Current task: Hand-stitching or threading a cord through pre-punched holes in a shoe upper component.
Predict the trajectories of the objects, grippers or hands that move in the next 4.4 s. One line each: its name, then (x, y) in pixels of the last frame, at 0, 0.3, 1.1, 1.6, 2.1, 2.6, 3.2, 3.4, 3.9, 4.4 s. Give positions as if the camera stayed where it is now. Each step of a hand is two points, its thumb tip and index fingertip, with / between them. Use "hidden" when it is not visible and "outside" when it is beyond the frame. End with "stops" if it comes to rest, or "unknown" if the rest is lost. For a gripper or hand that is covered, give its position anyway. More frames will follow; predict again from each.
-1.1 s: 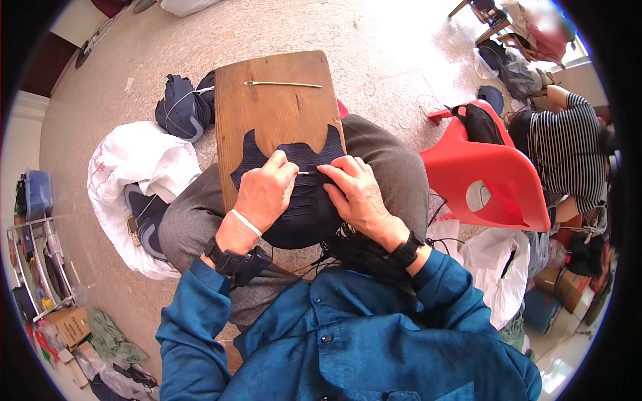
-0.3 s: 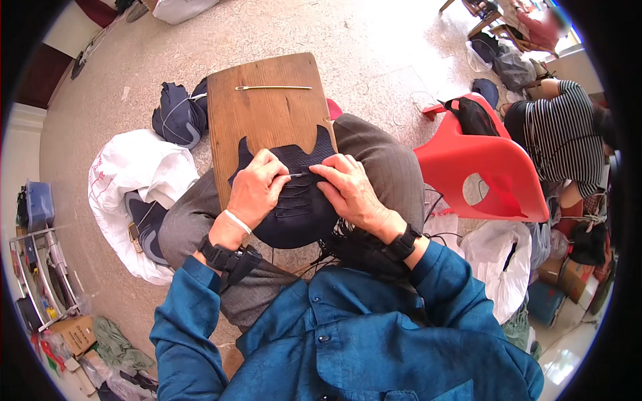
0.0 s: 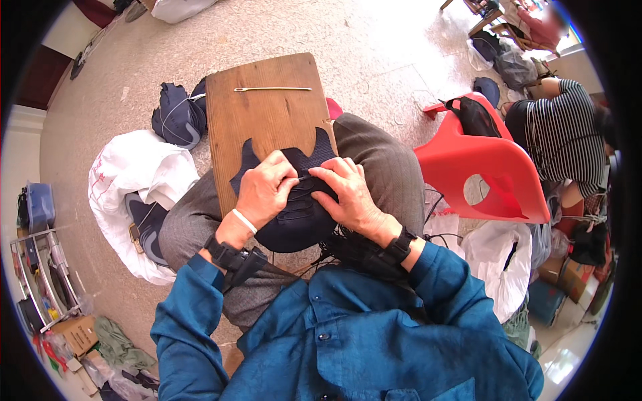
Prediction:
black lacing cord: (300, 192) (299, 191) (305, 187) (296, 184) (291, 171) (301, 172) (300, 182) stops
left hand: (294, 179)/(291, 177) (289, 180)/(287, 177) (292, 175)/(290, 173) (291, 174)/(287, 174) (285, 159)/(279, 158) (292, 165)/(287, 165) (294, 174)/(288, 171) stops
right hand: (318, 194)/(313, 172) (321, 180)/(316, 168) (319, 175)/(320, 170) (308, 179)/(316, 170) (303, 162)/(311, 156) (313, 163)/(319, 156) (313, 166)/(309, 159) (312, 165)/(309, 159) (316, 168)/(311, 164) (317, 172)/(318, 163)

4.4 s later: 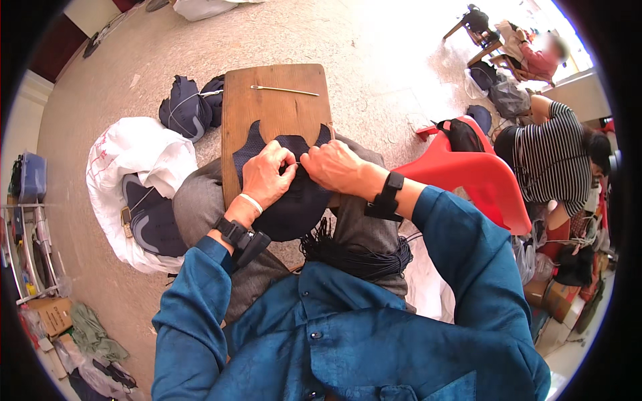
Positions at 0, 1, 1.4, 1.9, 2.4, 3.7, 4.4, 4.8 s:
navy knit shoe upper: (293, 187) (289, 185) (290, 186) (281, 186) (280, 188) (277, 189) (278, 195) (281, 191)
black lacing cord: (298, 177) (292, 177) (293, 176) (282, 179) (281, 179) (275, 185) (271, 190) (280, 187)
left hand: (293, 167)/(287, 165) (285, 166)/(283, 160) (288, 164)/(285, 160) (271, 165)/(267, 164) (271, 168)/(275, 159) (257, 176)/(254, 163) stops
right hand: (313, 171)/(315, 163) (330, 165)/(329, 159) (307, 166)/(313, 161) (310, 157)/(309, 156) (305, 165)/(306, 160) (284, 170)/(286, 167) (272, 170)/(273, 166) (305, 177)/(308, 172)

